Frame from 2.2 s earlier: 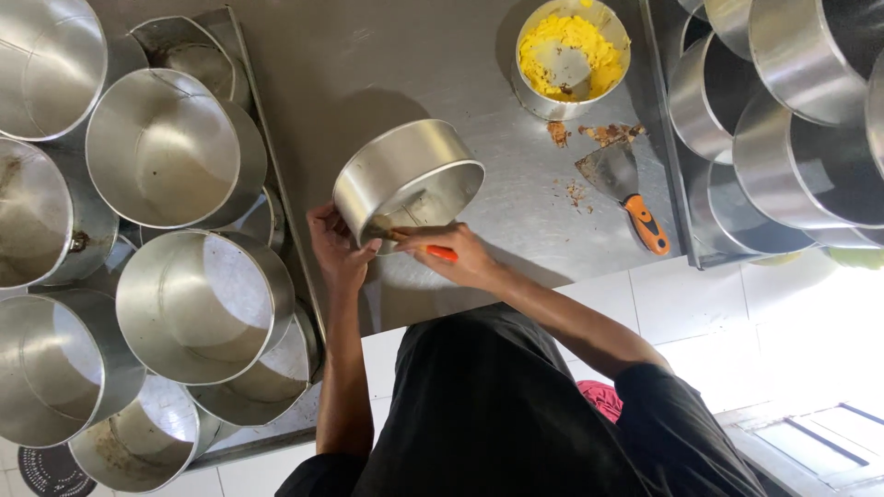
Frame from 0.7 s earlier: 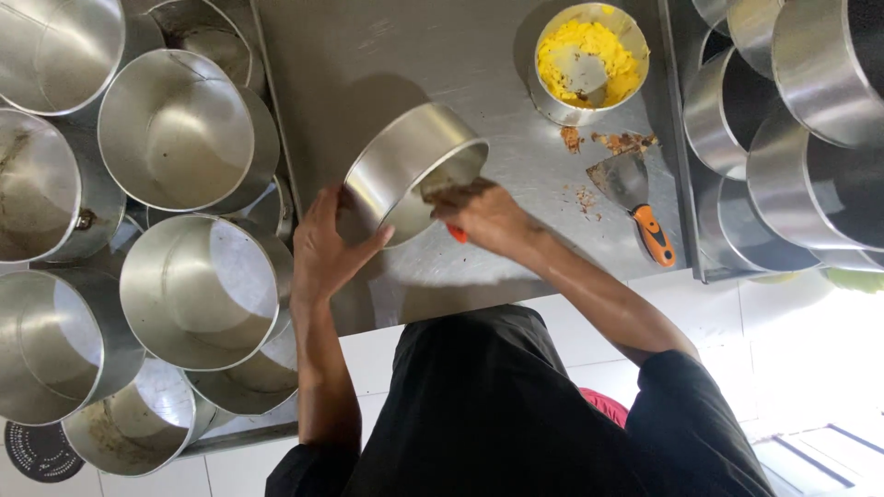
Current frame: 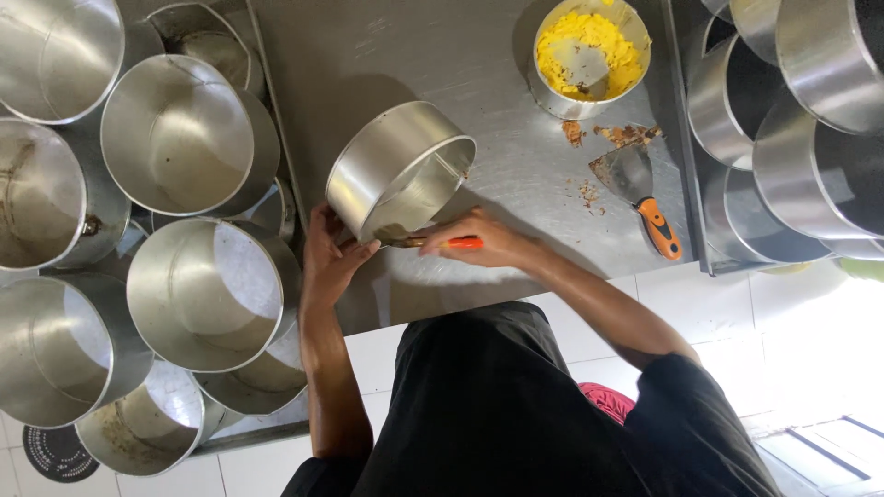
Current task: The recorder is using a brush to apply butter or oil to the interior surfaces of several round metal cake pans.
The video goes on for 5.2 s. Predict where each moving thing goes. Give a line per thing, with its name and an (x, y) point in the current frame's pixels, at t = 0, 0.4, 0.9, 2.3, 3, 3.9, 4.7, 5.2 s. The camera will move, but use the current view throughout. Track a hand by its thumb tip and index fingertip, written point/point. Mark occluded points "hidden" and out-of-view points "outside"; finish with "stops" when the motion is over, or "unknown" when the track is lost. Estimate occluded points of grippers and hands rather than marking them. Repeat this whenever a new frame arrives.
round metal cake pan: (401, 173) (401, 171) (405, 171) (442, 189) stops
pastry brush with red-orange handle: (431, 242) (434, 228) (440, 234) (459, 183) (451, 225) (451, 239) (469, 241) (466, 195)
left hand: (376, 245)/(342, 203) (379, 243)/(345, 200) (367, 247)/(354, 202) (394, 225)/(377, 200) (400, 223)/(386, 201) (400, 221)/(386, 198) (404, 226)/(386, 205) (404, 227)/(384, 204)
right hand: (436, 252)/(422, 250) (446, 237)/(428, 237) (436, 243)/(421, 231) (464, 193)/(446, 179) (447, 242)/(436, 243) (448, 249)/(433, 251) (469, 252)/(456, 253) (472, 200)/(455, 197)

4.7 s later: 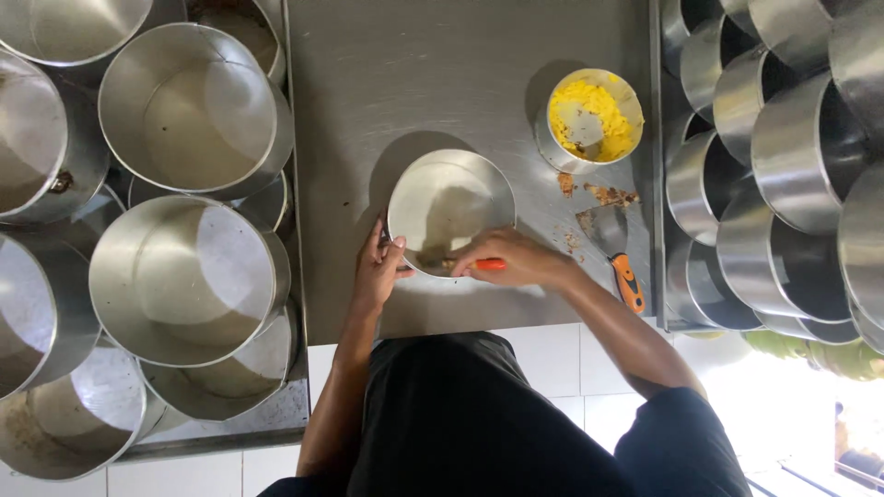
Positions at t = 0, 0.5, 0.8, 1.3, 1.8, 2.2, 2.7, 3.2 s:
round metal cake pan: (450, 214) (447, 213) (449, 213) (446, 213) (449, 212) (441, 204) (439, 191) (426, 191)
pastry brush with red-orange handle: (467, 264) (470, 220) (484, 242) (473, 240) (439, 218) (478, 172) (510, 221) (551, 226)
left hand: (400, 240)/(380, 216) (400, 241)/(379, 215) (399, 241)/(378, 215) (397, 241)/(376, 218) (400, 240)/(378, 217) (399, 246)/(369, 215) (425, 255)/(373, 201) (408, 253)/(349, 206)
right hand: (466, 274)/(453, 273) (475, 225)/(459, 220) (475, 258)/(465, 256) (479, 248)/(469, 243) (433, 226)/(422, 221) (478, 171)/(468, 162) (512, 227)/(498, 219) (553, 233)/(546, 223)

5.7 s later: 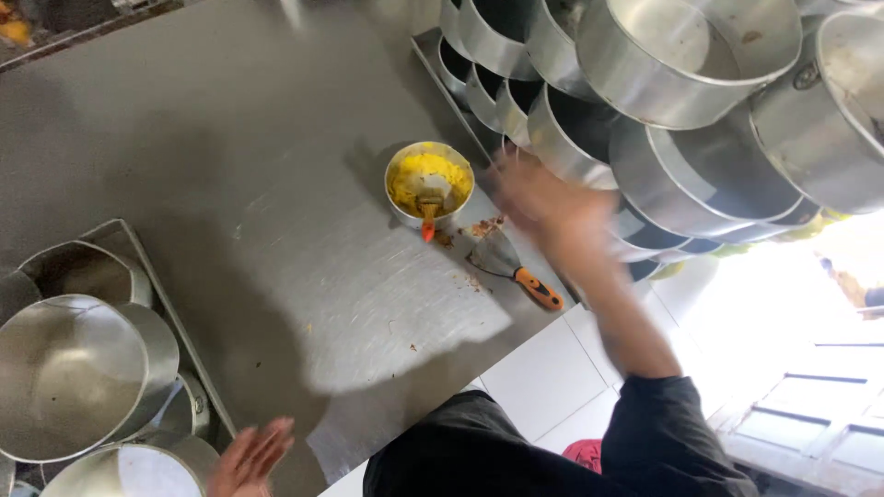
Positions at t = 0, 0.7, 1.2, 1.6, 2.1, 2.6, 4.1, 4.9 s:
round metal cake pan: (688, 55) (631, 88) (346, 335) (337, 338) (328, 333) (338, 313) (362, 312) (362, 314)
metal scraper with orange handle: (515, 272) (515, 272) (515, 272) (506, 266) (513, 269) (459, 295) (358, 291) (358, 284)
left hand: (263, 482)/(262, 420) (316, 390)/(322, 366) (289, 381)/(291, 360) (306, 383)/(280, 367) (301, 377)/(259, 359) (309, 352)/(267, 336) (353, 362)/(312, 347) (350, 360)/(311, 345)
right hand: (516, 195)/(511, 165) (659, 173)/(669, 163) (415, 374)/(406, 362) (501, 286)/(505, 268) (539, 301)/(549, 281) (494, 314)/(486, 292) (352, 307)/(356, 294) (365, 290)/(359, 283)

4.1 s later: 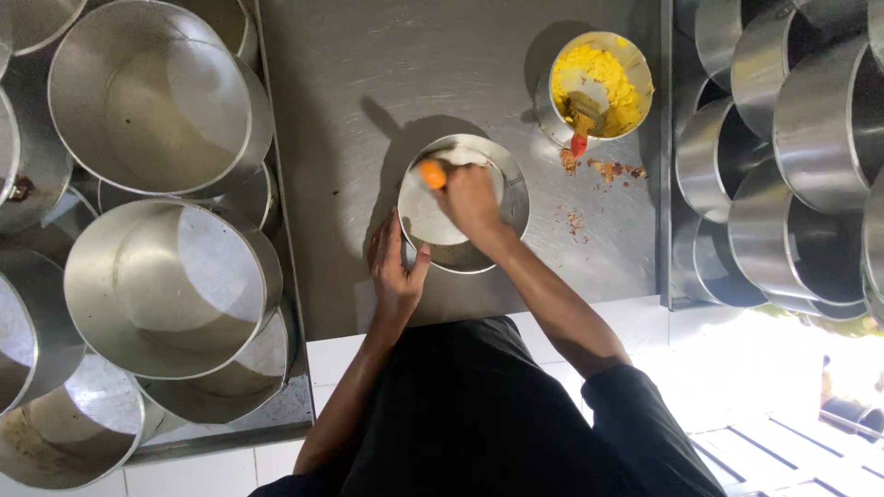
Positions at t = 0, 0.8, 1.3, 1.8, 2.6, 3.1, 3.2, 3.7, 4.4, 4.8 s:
metal scraper with orange handle: (453, 177) (461, 171) (468, 179) (434, 172) (451, 214) (425, 213) (425, 217) (431, 205) (416, 202) (425, 198)
left hand: (426, 248)/(394, 211) (424, 244)/(395, 209) (422, 245)/(394, 208) (424, 246)/(395, 206) (419, 244)/(387, 202) (428, 249)/(394, 205) (414, 238)/(385, 196) (425, 267)/(394, 215) (414, 266)/(395, 220) (414, 268)/(397, 214)
right hand: (438, 190)/(449, 179) (465, 181)/(462, 171) (451, 196)/(452, 188) (428, 183)/(435, 172) (436, 231)/(439, 228) (423, 215)/(425, 209) (419, 219)/(424, 215) (437, 207)/(424, 197) (412, 208)/(421, 206) (415, 209)/(429, 204)

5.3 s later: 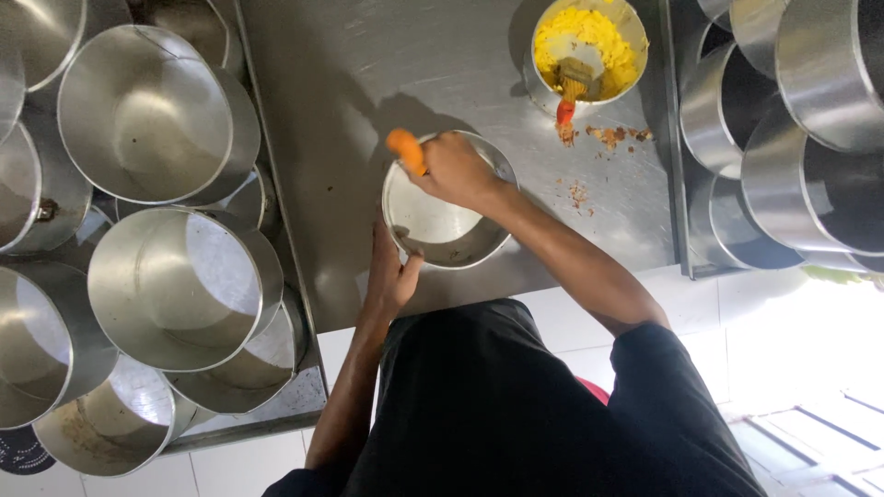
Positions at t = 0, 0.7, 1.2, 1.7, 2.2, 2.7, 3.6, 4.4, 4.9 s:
round metal cake pan: (450, 199) (441, 201) (440, 198) (454, 172) (460, 175) (450, 189) (443, 194) stops
metal scraper with orange handle: (418, 159) (426, 162) (411, 213) (424, 178) (435, 146) (419, 200) (405, 203) (417, 185) (400, 228)
left hand: (419, 250)/(385, 199) (416, 246)/(374, 205) (411, 252)/(379, 204) (424, 254)/(374, 211) (431, 231)/(388, 189) (403, 232)/(379, 180) (412, 247)/(383, 206) (413, 252)/(372, 212) (405, 241)/(377, 200)
right hand: (405, 171)/(423, 170) (412, 178)/(435, 170) (405, 218)/(398, 211) (408, 194)/(415, 184) (425, 156)/(436, 154) (414, 211)/(419, 203) (403, 202)/(402, 194) (417, 184)/(418, 178) (415, 224)/(402, 214)

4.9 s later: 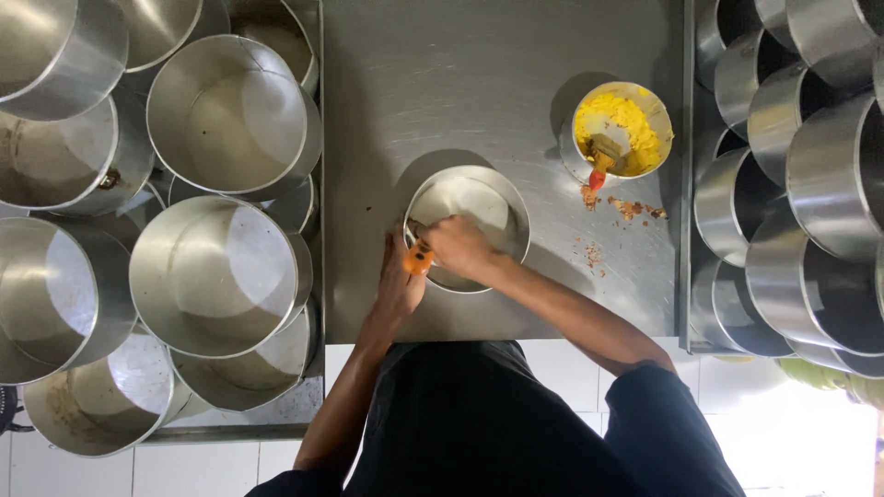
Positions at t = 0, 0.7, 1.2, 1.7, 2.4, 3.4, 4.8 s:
round metal cake pan: (467, 229) (463, 229) (464, 221) (461, 222) (457, 226) (454, 226) (450, 235)
metal scraper with orange handle: (420, 248) (438, 215) (430, 236) (428, 208) (420, 209) (412, 222) (405, 241)
left hand: (424, 261)/(406, 218) (425, 263)/(394, 215) (426, 264)/(403, 217) (432, 273)/(407, 222) (409, 261)/(401, 212) (417, 267)/(399, 218) (408, 273)/(397, 227)
right hand: (435, 248)/(424, 236) (425, 223)/(436, 223) (428, 246)/(426, 242) (421, 212)/(434, 208) (417, 212)/(426, 209) (409, 243)/(419, 234) (405, 249)/(421, 247)

